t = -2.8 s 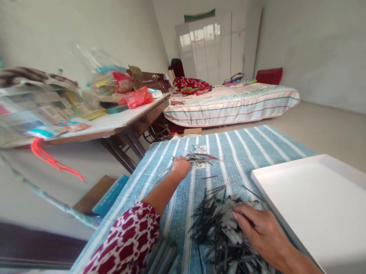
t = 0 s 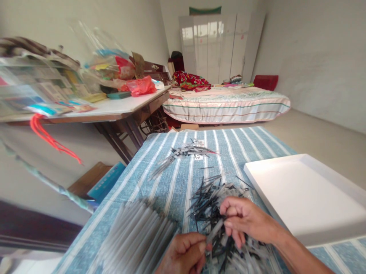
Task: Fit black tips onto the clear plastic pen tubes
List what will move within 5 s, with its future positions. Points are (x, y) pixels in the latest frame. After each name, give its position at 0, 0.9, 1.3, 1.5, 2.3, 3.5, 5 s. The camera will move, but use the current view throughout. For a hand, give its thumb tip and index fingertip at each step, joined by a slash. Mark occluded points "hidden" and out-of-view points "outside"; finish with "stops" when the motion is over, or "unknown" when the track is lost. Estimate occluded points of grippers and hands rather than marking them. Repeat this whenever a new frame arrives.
clear plastic pen tube: (215, 231) (214, 229) (212, 231) (195, 238) (170, 211) (148, 226) hidden
left hand: (211, 241)/(212, 262) (209, 239)/(202, 263) (208, 243)/(202, 262) (195, 244)/(191, 259) (177, 217)/(176, 217) (167, 206)/(167, 209) unknown
right hand: (222, 223)/(224, 222) (223, 209)/(227, 217) (224, 211)/(227, 218) (233, 194)/(234, 201) (231, 192)/(231, 191) (219, 233)/(227, 249) (231, 201)/(232, 208)

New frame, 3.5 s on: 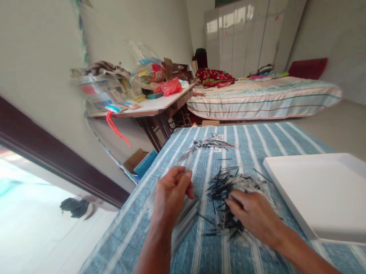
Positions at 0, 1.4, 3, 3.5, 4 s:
right hand: (230, 203)/(236, 216) (244, 184)/(245, 190) (235, 191)/(241, 202) (232, 195)/(236, 197) (232, 196)/(234, 196)

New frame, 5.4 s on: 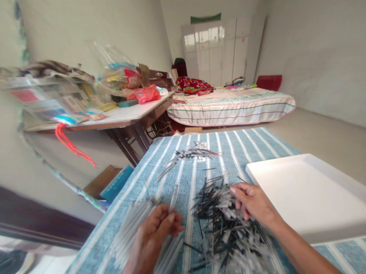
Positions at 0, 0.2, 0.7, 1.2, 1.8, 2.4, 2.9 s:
clear plastic pen tube: (173, 205) (192, 208) (194, 204) (136, 179) hidden hidden hidden
left hand: (178, 215)/(178, 216) (201, 210)/(203, 207) (199, 201)/(197, 209) (152, 183)/(153, 190) (164, 257)/(165, 260) unknown
right hand: (232, 187)/(234, 198) (221, 209)/(223, 215) (206, 237)/(223, 273) (212, 247)/(230, 267) (240, 209)/(245, 214) (233, 211)/(234, 217) (233, 205)/(234, 211)

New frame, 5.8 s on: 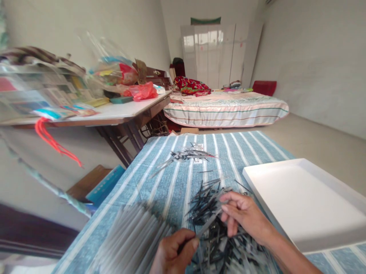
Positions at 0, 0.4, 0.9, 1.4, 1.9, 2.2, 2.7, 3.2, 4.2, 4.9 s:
clear plastic pen tube: (209, 222) (195, 236) (181, 214) (203, 219) (189, 225) (166, 236) hidden hidden hidden hidden
clear plastic pen tube: hidden hidden hidden hidden hidden hidden hidden (164, 168) (209, 235) (212, 232)
right hand: (222, 204)/(221, 206) (228, 199)/(231, 211) (227, 199)/(225, 201) outside outside (221, 227)/(228, 237) (234, 213)/(233, 212) (228, 218)/(233, 224) (223, 213)/(234, 235) (224, 215)/(229, 229)

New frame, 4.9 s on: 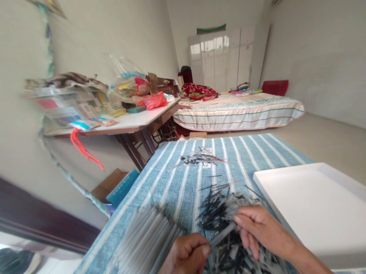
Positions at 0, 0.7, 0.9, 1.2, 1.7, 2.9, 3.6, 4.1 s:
clear plastic pen tube: (222, 235) (221, 236) (222, 238) (222, 243) (220, 237) (190, 224) (205, 217) (177, 242)
left hand: (212, 244)/(209, 263) (212, 244)/(210, 260) (212, 247)/(211, 266) (210, 248)/(212, 273) (208, 244)/(209, 266) (197, 225)/(198, 228) (204, 204)/(210, 215) (176, 255)/(173, 271)
right hand: (234, 219)/(240, 234) (232, 221)/(238, 232) (233, 228)/(236, 229) (237, 237)/(236, 230) (238, 218)/(240, 218) (228, 224)/(231, 234) (212, 252)/outside (242, 213)/(244, 218)

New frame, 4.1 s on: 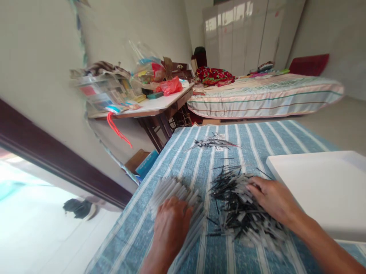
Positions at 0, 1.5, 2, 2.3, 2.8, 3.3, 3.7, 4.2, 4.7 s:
clear plastic pen tube: hidden (202, 154) (227, 228) (220, 222) (221, 220) (207, 209) (206, 208) (204, 207) (203, 205)
left hand: (191, 207)/(189, 217) (200, 159)/(200, 163) (211, 233)/(213, 247) (209, 231)/(213, 216) (220, 221)/(223, 222) (212, 209)/(216, 212) (210, 208)/(214, 209) (209, 208)/(212, 208) (208, 207)/(210, 206)
right hand: (248, 185)/(250, 190) (245, 178)/(243, 180) (239, 212)/(248, 234) (248, 220)/(251, 243) (246, 231)/(247, 248) (236, 223)/(234, 237) (231, 218)/(231, 230) (230, 217)/(229, 224) (226, 219)/(230, 223)

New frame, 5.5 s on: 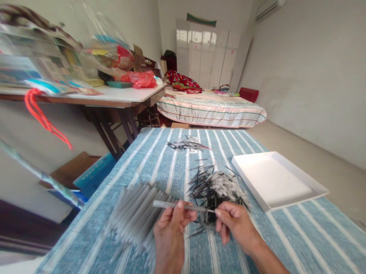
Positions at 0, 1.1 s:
clear plastic pen tube: (179, 206) (223, 226)
left hand: (184, 203)/(185, 205) (227, 238)/(232, 252)
right hand: (216, 209)/(219, 224) (220, 229)/(224, 232)

